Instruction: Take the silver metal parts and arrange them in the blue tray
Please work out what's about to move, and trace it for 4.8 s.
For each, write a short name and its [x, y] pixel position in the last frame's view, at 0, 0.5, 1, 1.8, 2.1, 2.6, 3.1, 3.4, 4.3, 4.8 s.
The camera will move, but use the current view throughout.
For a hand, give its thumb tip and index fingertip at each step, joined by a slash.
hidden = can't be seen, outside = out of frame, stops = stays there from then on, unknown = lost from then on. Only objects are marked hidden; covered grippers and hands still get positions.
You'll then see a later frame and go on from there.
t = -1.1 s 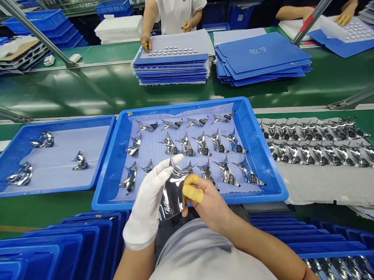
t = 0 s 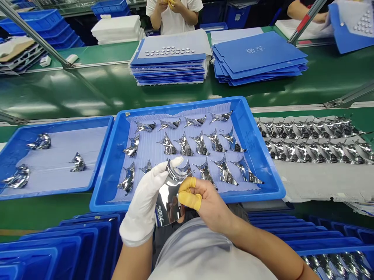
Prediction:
curved chrome metal part: [170, 196] [170, 198] [171, 201] [166, 192] [169, 192] [145, 153] [144, 148] stops
curved chrome metal part: [168, 145] [168, 145] [168, 145] [168, 145] [168, 145] [168, 145] [168, 145] [168, 145] [173, 189] [167, 190]
left hand: [169, 170]/[178, 160] [169, 169]/[180, 163] [161, 175]/[170, 165] [160, 182]/[163, 166] [161, 178]/[165, 162] [143, 136]/[143, 138] [149, 135]/[143, 136] [165, 136]/[160, 137] [162, 170]/[168, 159] [162, 187]/[164, 165]
right hand: [174, 196]/[182, 200] [174, 199]/[181, 202] [175, 204]/[181, 205] [179, 206]/[174, 211] [179, 203]/[177, 207] [185, 178]/[179, 177] [185, 182]/[177, 182] [183, 182]/[176, 183] [179, 193]/[180, 198] [181, 209]/[171, 211]

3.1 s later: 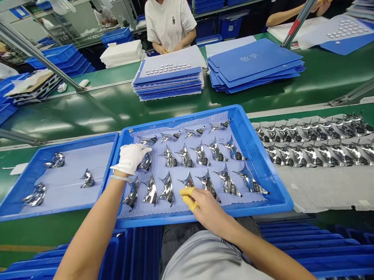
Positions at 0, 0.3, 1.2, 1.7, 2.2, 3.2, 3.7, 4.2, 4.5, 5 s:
curved chrome metal part: [169, 157] [169, 157] [170, 207] [163, 210] [169, 207] [162, 205] [164, 206] [164, 210] [171, 207] [173, 207]
left hand: [150, 149]/[145, 150] [166, 149]/[161, 150] [160, 187]/[166, 175] [159, 205]/[161, 182] [162, 200]/[165, 179] [155, 192]/[162, 187] [170, 195]/[166, 200] [142, 187]/[165, 187] [163, 199]/[166, 176] [176, 204]/[173, 172]
right hand: [185, 196]/[177, 197] [184, 197]/[177, 197] [174, 212]/[177, 216] [177, 229]/[167, 231] [177, 225]/[178, 232] [180, 220]/[178, 230] [180, 219]/[174, 224] [181, 218]/[170, 220] [178, 214]/[184, 224] [179, 210]/[185, 216]

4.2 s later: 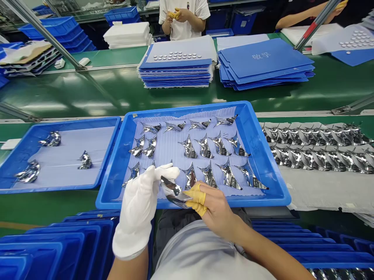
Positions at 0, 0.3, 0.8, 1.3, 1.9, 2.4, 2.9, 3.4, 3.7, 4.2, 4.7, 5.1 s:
curved chrome metal part: [174, 192] [181, 189] [182, 190] [184, 197] [178, 193] [180, 201] [184, 190] [175, 188] [179, 187] [157, 151] [162, 148] [163, 148]
left hand: [152, 168]/[173, 172] [173, 182]/[174, 161] [185, 188]/[181, 158] [184, 165]/[180, 169] [175, 168]/[183, 157] [184, 171]/[196, 167] [180, 184]/[173, 166] [168, 184]/[166, 166] [174, 176]/[175, 161] [158, 139]/[155, 140] [168, 137]/[161, 140] [191, 141]/[184, 141]
right hand: [189, 201]/[178, 203] [188, 197]/[191, 207] [190, 192]/[193, 200] [188, 186]/[189, 198] [187, 192]/[190, 201] [182, 201]/[191, 206] [190, 191]/[192, 202] [186, 199]/[179, 201] [185, 199]/[187, 204] [193, 180]/[188, 179] [192, 183]/[186, 184] [192, 183]/[186, 184]

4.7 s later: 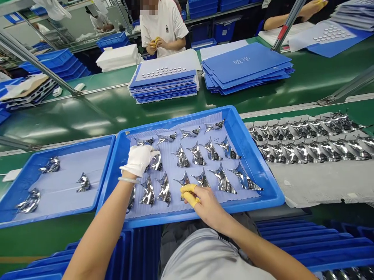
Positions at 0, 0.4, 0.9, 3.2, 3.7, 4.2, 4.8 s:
curved chrome metal part: [182, 157] [182, 158] [180, 188] [166, 207] [165, 213] [167, 213] [168, 211]
left hand: [160, 149]/[154, 153] [183, 151]/[177, 151] [172, 172]/[173, 168] unknown
right hand: [184, 194]/[178, 195] [184, 194]/[178, 195] [189, 179]/[181, 186] [174, 206]/[180, 214] [168, 217]/[178, 218] [168, 218]/[176, 218] [176, 209]/[182, 213]

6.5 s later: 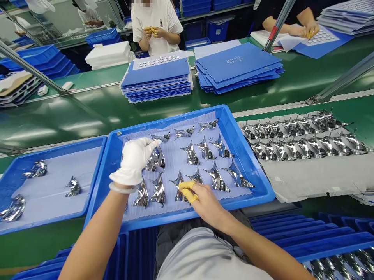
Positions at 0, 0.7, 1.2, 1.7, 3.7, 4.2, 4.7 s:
curved chrome metal part: [191, 154] [193, 156] [179, 186] [169, 198] [306, 172] [270, 170] [269, 175]
right hand: [185, 189]/[177, 189] [184, 191]/[176, 191] [186, 180]/[180, 183] [173, 207]/[175, 206] [301, 174]/[293, 170] [276, 177]/[273, 182] [277, 165]/[272, 159]

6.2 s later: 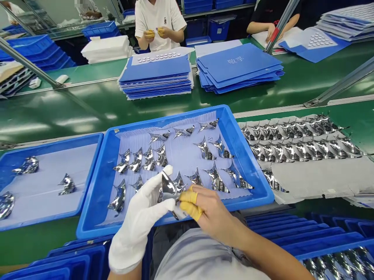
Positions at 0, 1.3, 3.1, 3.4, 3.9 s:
curved chrome metal part: [171, 192] [174, 210] [278, 181] [281, 176] [293, 182]
curved chrome metal part: [160, 136] [160, 136] [160, 136] [160, 136] [157, 127]
right hand: [182, 203]/[179, 212] [178, 197]/[183, 206] [285, 174]/[289, 176] [280, 165]/[276, 162] [229, 168]/[224, 164]

